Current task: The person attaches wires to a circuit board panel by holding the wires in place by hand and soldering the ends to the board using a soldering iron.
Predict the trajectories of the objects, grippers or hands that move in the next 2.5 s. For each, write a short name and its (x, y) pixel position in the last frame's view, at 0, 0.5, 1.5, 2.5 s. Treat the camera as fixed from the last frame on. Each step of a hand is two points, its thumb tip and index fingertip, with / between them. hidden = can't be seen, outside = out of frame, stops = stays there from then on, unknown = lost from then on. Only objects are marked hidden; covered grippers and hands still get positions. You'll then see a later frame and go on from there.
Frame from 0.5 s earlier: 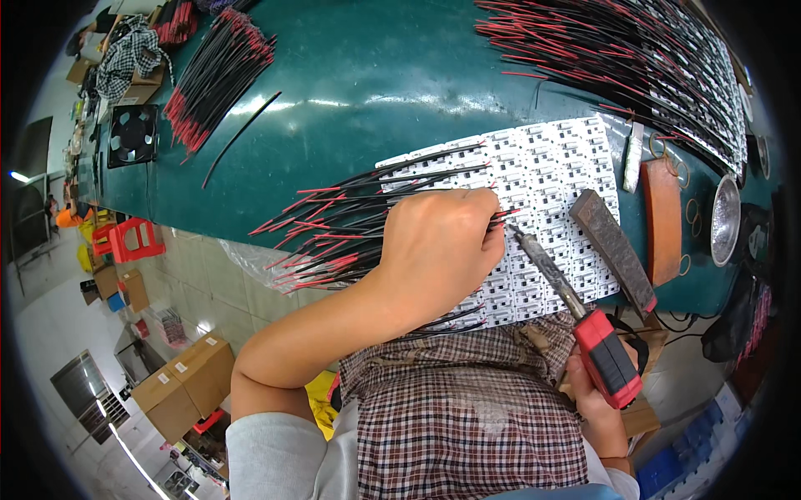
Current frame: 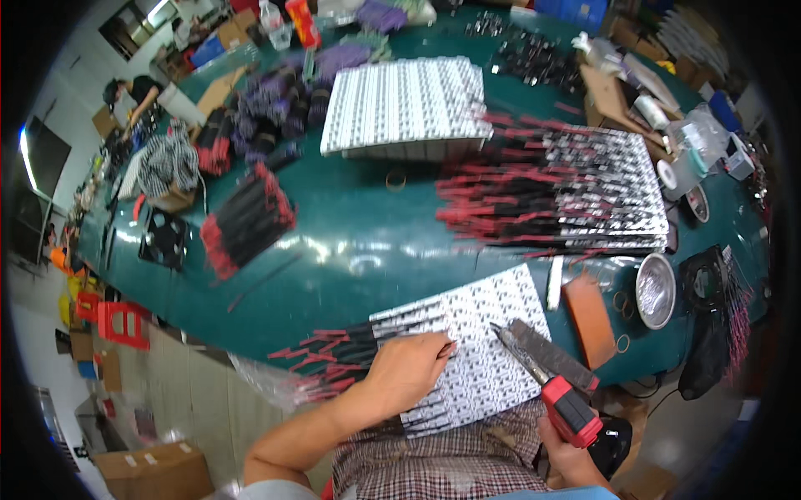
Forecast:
red and black soldering iron: (559, 397) (572, 376) (569, 346) (564, 360)
white circuit board panel with wires: (461, 349) (461, 349) (463, 335) (447, 336)
small bunch of black wires with red tips: (444, 351) (244, 313) (446, 411) (427, 411)
left hand: (448, 353)/(441, 347) (205, 272)/(237, 266) (450, 419)/(479, 381) (422, 418)/(443, 375)
right hand: (538, 423)/(544, 416) (549, 398)/(562, 388) (566, 361)/(589, 343) (563, 362)/(577, 348)

